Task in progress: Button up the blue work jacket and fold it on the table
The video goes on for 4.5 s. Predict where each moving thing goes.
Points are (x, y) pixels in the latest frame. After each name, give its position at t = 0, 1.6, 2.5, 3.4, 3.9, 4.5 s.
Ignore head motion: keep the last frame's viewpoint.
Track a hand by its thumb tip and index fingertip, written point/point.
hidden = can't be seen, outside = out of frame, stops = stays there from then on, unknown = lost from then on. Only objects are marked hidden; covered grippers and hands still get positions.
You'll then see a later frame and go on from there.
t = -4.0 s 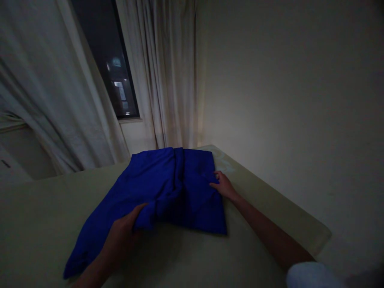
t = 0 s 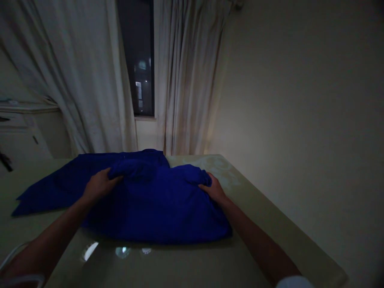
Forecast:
blue work jacket with green stripes: (159, 204) (164, 208) hidden (170, 215) (174, 221) (176, 221)
left hand: (122, 169)/(118, 167) (157, 252)/(166, 236) (157, 268)/(167, 236) (157, 262)/(163, 236) (154, 267)/(161, 236) (182, 199)/(181, 203)
right hand: (199, 183)/(201, 171) (163, 135)/(161, 130) unknown

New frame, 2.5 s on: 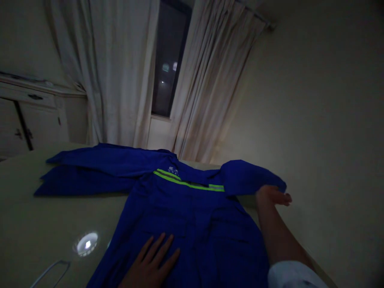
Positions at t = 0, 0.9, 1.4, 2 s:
blue work jacket with green stripes: hidden (183, 227) (189, 234) (189, 234)
left hand: (166, 286)/(179, 251) (167, 279)/(178, 250) (165, 285)/(176, 250) (196, 211)/(195, 215)

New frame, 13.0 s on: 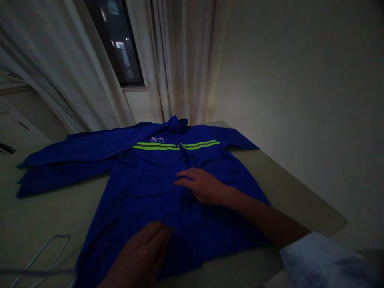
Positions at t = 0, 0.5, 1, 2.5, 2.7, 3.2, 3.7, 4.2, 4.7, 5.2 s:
blue work jacket with green stripes: (174, 196) (180, 195) (181, 195) (179, 192) (180, 193) (181, 191) (180, 188) stops
left hand: (163, 239)/(174, 234) (186, 201)/(193, 200) (189, 197)/(192, 200) (186, 196)/(187, 185) (190, 204)/(189, 187) (185, 180)/(186, 180) (184, 180)/(185, 176) (182, 179)/(187, 178) (182, 178)/(185, 176) (180, 177)/(184, 179)
right hand: (193, 187)/(179, 185) (194, 214)/(194, 206) (193, 202)/(192, 202) (211, 179)/(208, 164) (213, 175)/(206, 164) (194, 183)/(195, 179) (188, 172)/(190, 173) (188, 173)/(189, 178) (187, 176)/(186, 177) (185, 178)/(186, 176)

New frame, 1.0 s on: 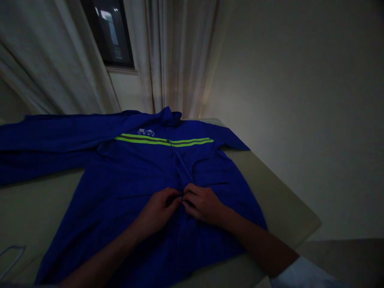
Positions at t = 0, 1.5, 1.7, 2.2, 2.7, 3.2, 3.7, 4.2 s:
blue work jacket with green stripes: (171, 196) (169, 193) (170, 193) (170, 191) (170, 188) stops
left hand: (179, 199)/(182, 201) (177, 198)/(178, 185) (180, 206)/(180, 188) (176, 179)/(177, 180) (175, 179)/(176, 174) (173, 178)/(179, 177) (173, 176)/(176, 175) (171, 176)/(174, 177)
right hand: (183, 204)/(182, 203) (204, 180)/(202, 164) (206, 176)/(200, 164) (186, 182)/(187, 178) (180, 171)/(181, 172) (180, 172)/(181, 177) (179, 175)/(177, 176) (177, 177)/(178, 175)

